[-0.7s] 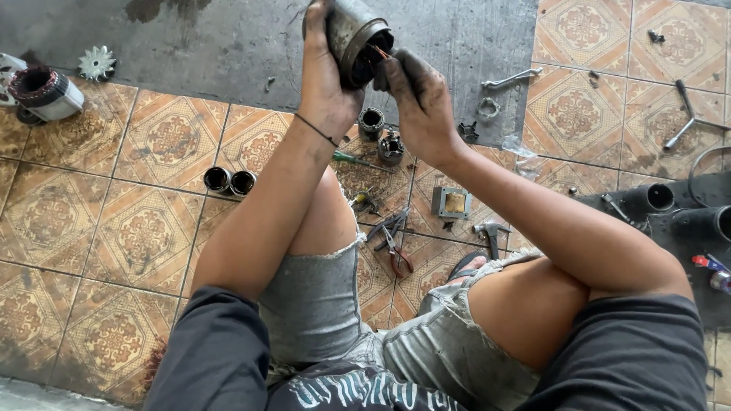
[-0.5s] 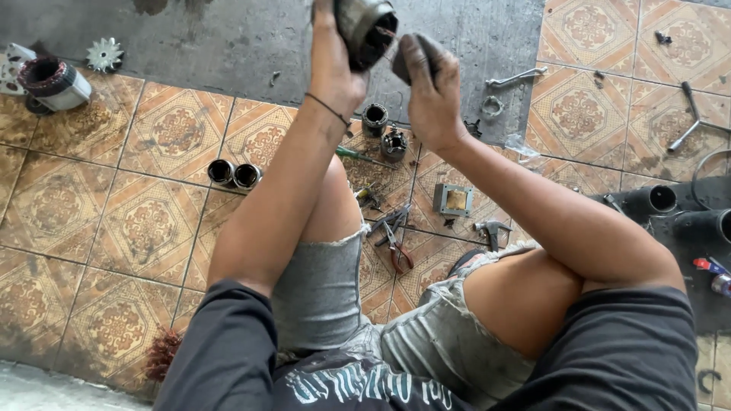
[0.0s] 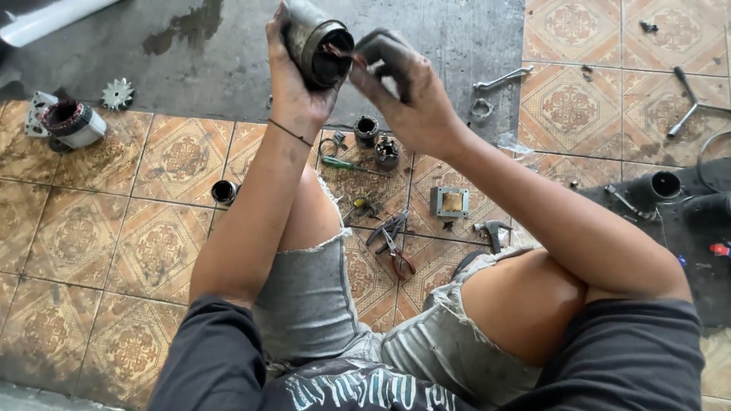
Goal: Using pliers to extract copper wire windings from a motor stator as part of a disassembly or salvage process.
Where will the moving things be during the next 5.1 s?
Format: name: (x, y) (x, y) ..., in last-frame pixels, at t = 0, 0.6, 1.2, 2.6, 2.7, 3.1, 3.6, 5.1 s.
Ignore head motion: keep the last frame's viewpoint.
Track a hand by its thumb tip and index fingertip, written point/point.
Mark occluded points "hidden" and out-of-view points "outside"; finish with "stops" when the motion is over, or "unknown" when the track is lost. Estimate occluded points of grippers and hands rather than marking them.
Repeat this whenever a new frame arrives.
cylindrical gray metal motor stator: (318, 48) (331, 59) (316, 61) (311, 141) (311, 139) (344, 130) (351, 124) (341, 143)
copper wire strands: (345, 54) (380, 77) (379, 94) (278, 140) (271, 141) (293, 148) (374, 110) hidden
left hand: (279, 13)/(308, 19) (296, 24)/(334, 22) (294, 39)/(314, 28) (339, 186)/(318, 95) (343, 181)/(318, 92) (370, 162)/(350, 90) (367, 168)/(363, 94) (352, 187)/(362, 124)
right hand: (354, 76)/(359, 90) (363, 85)/(363, 81) (344, 100)/(350, 89) (377, 157)/(355, 108) (402, 135)/(375, 83) (348, 140)/(350, 132) (456, 54)/(440, 67) (353, 162)/(347, 164)

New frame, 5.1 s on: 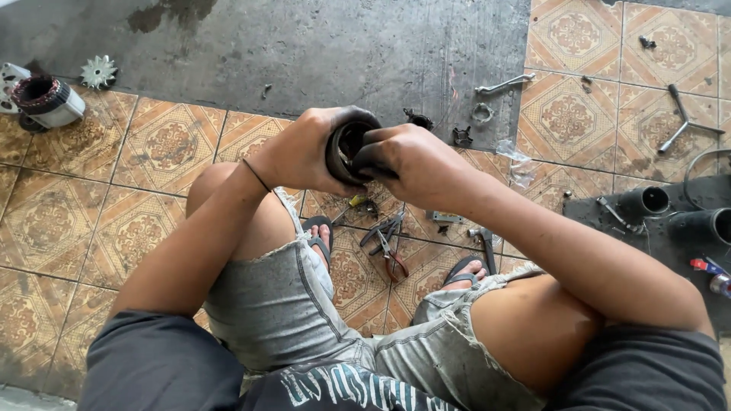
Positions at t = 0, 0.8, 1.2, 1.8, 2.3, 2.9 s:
cylindrical gray metal motor stator: (354, 148) (340, 146) (342, 141) (324, 128) (306, 112) (294, 59)
copper wire strands: hidden (367, 145) (371, 142) (345, 80) (316, 59) hidden
left hand: (363, 195)/(378, 130) (350, 193)/(363, 122) (357, 185)/(366, 116) (352, 182)/(328, 83) (345, 169)/(304, 61) (279, 54)/(307, 23)
right hand: (365, 169)/(359, 171) (412, 152)/(392, 137) (404, 122)/(382, 124) (419, 115)/(415, 97) (366, 149)/(369, 155) (338, 123)/(332, 117)

